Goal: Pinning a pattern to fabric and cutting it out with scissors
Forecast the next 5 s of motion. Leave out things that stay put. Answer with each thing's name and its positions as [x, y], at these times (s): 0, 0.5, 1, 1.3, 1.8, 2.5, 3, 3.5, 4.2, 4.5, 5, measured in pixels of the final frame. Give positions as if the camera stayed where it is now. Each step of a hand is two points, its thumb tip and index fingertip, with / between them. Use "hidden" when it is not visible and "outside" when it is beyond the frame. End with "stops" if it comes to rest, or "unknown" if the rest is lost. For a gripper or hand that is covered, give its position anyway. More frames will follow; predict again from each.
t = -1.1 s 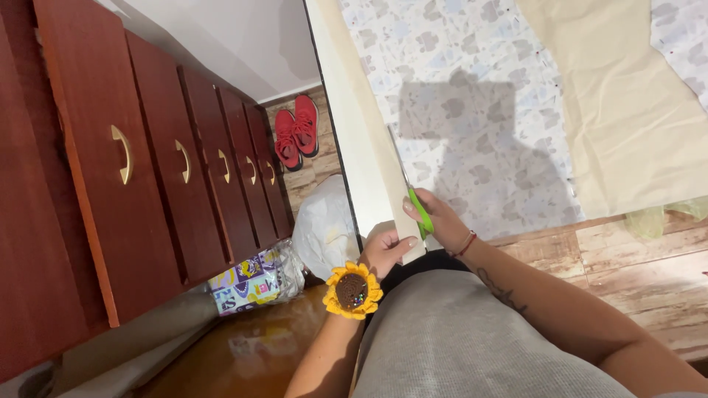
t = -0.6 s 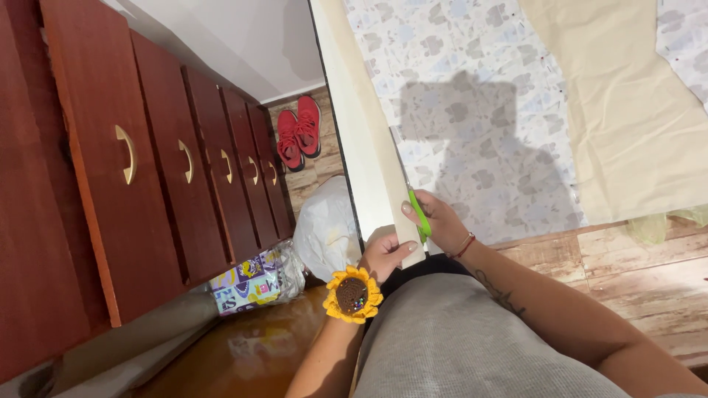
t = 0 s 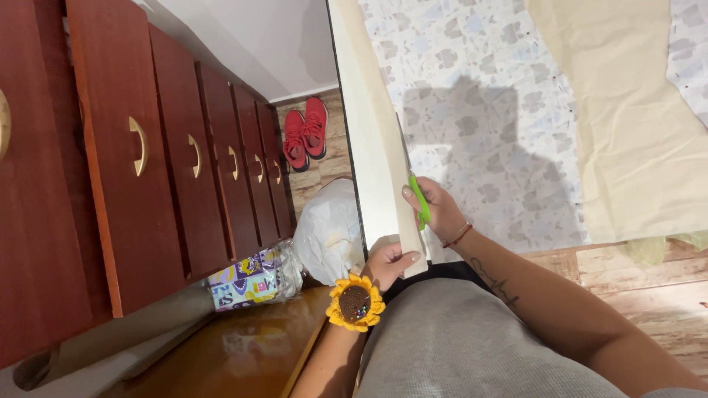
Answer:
green-handled scissors: [414, 182] [413, 181] [408, 163] [408, 162] [406, 142] [402, 119] [393, 94] [386, 82] [379, 54] [376, 45] [370, 28]
cream fabric: [625, 127] [628, 115] [626, 94] [623, 90] [622, 83] [620, 76] [621, 75] [622, 77] [622, 77] [619, 72] [614, 68]
left hand: [416, 255]/[418, 257] [395, 135]/[387, 138] [388, 135]/[402, 147] [389, 139]/[402, 153] [388, 135]/[402, 156] [389, 134]/[405, 155] [388, 135]/[406, 155] [387, 143]/[399, 163] [386, 149]/[400, 167] [385, 150]/[399, 167] [383, 153]/[397, 172]
right hand: [405, 188]/[403, 190] [406, 191]/[403, 191] [398, 168]/[398, 168] [397, 168]/[398, 173] [395, 146]/[396, 153] [393, 123]/[393, 135] [377, 90]/[382, 104] [370, 82]/[375, 97] [364, 55]/[373, 70] [360, 45]/[369, 65] [355, 29]/[364, 46]

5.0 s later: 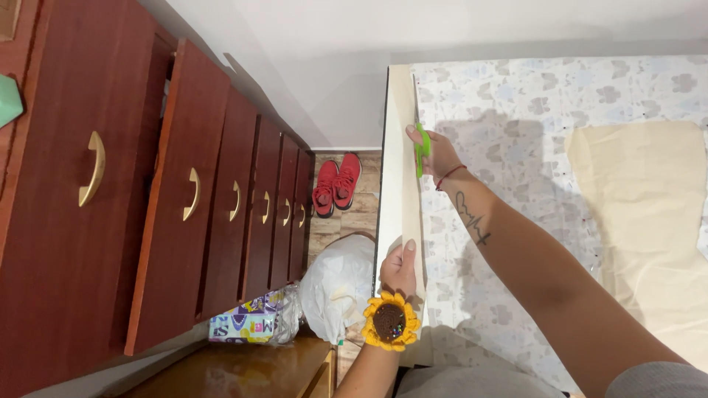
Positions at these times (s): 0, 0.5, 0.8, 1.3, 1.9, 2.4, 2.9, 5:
green-handled scissors: [420, 130] [419, 122] [419, 115] [445, 158] [590, 288] [681, 295] outside hidden
cream fabric: [647, 232] [650, 230] [651, 231] [648, 237] [673, 256] [664, 218] [651, 211] hidden
white printed fabric pattern piece: [518, 171] [518, 171] [518, 171] [518, 171] [503, 222] [579, 142] [579, 119] outside
left hand: [409, 244]/[418, 265] [412, 249]/[421, 267] [411, 251]/[421, 268] [377, 238]/[382, 246] [424, 263]/[421, 253] [416, 282]/[417, 285] [401, 247]/[394, 253] unknown
right hand: [407, 130]/[412, 142] [405, 117]/[410, 133] [404, 108]/[410, 125] [441, 166]/[435, 163] [590, 303]/[598, 281] [676, 306]/[684, 282] outside outside

